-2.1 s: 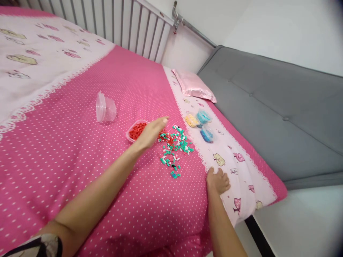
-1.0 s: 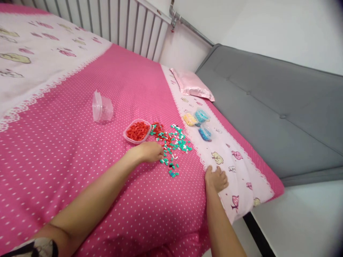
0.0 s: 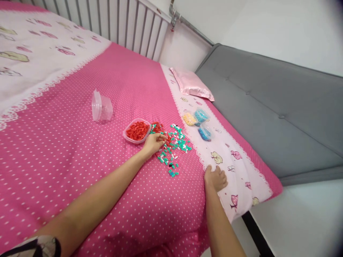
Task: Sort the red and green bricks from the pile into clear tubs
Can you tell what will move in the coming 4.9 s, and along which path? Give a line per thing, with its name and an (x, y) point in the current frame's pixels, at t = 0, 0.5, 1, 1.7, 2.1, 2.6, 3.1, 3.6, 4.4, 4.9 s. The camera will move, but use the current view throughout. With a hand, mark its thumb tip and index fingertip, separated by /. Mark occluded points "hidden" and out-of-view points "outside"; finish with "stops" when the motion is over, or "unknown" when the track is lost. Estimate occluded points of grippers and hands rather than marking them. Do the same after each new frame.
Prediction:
left hand: (165, 143)/(167, 139) (163, 136)/(170, 138) (163, 150)/(167, 149) (170, 143)/(172, 143) (168, 138)/(174, 140) (171, 148)/(174, 146) (169, 153)/(172, 152) (169, 152)/(171, 151) (174, 143)/(173, 143) (167, 137)/(170, 139)

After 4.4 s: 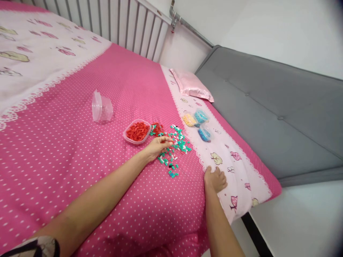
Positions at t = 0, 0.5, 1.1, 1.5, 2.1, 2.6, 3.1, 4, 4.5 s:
left hand: (174, 144)/(173, 144) (167, 138)/(170, 140) (167, 149)/(165, 150) (162, 147)/(165, 144) (162, 150)/(168, 148) (164, 149)/(166, 148) (168, 141)/(171, 141) (167, 152)/(174, 151) (161, 145)/(165, 145)

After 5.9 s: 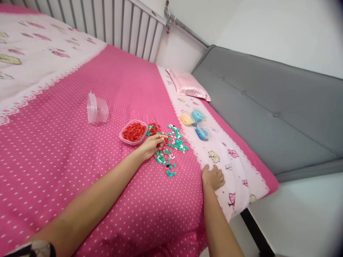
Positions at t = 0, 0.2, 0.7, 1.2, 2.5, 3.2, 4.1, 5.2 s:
first handful of red bricks: (159, 145) (159, 142) hidden hidden (131, 125) hidden hidden hidden
left hand: (165, 140)/(167, 139) (162, 137)/(166, 137) (164, 147)/(167, 145) (161, 151)/(166, 150) (132, 115)/(135, 117) (142, 130)/(135, 121) unknown
right hand: (208, 165)/(216, 166) (209, 165)/(216, 166) (208, 165)/(216, 165) (208, 165)/(216, 165) (208, 165)/(215, 165) (208, 165)/(215, 165) (208, 166)/(215, 166) (207, 155)/(219, 155)

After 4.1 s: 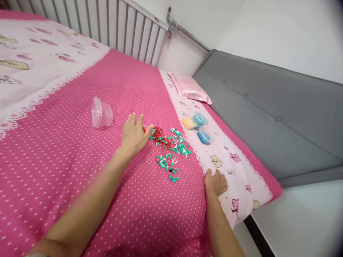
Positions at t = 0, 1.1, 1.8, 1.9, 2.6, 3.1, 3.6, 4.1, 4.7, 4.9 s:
right hand: (211, 170)/(218, 170) (210, 159)/(222, 160) (177, 140)/(174, 139) (181, 140)/(178, 139) (176, 144)/(177, 144) (178, 141)/(176, 141) (171, 136)/(170, 136) (173, 143)/(172, 142) (168, 142)/(168, 142) (172, 135)/(172, 135)

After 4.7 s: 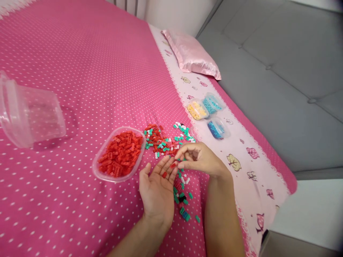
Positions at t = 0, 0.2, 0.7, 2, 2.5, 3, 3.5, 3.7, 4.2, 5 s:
right hand: (177, 163)/(177, 158) (181, 144)/(180, 141) (177, 146)/(173, 141) (182, 141)/(182, 139) (177, 144)/(176, 142) (178, 144)/(177, 143) (180, 152)/(177, 149) stops

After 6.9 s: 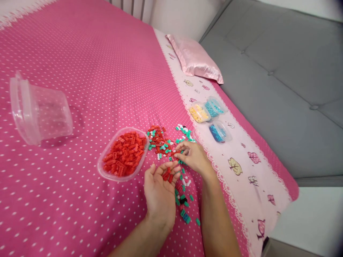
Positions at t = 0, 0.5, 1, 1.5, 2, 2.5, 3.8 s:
left hand: (155, 166)/(168, 164) (155, 166)/(169, 165) (157, 165)/(169, 160) (160, 167)/(169, 165) (158, 166)/(169, 161) (164, 168)/(170, 165) (164, 167)/(171, 167)
right hand: (176, 155)/(175, 151) (178, 150)/(178, 148) (183, 167)/(179, 157) (180, 156)/(178, 153) (180, 155)/(179, 152) (179, 160)/(178, 157) (177, 157)/(176, 153)

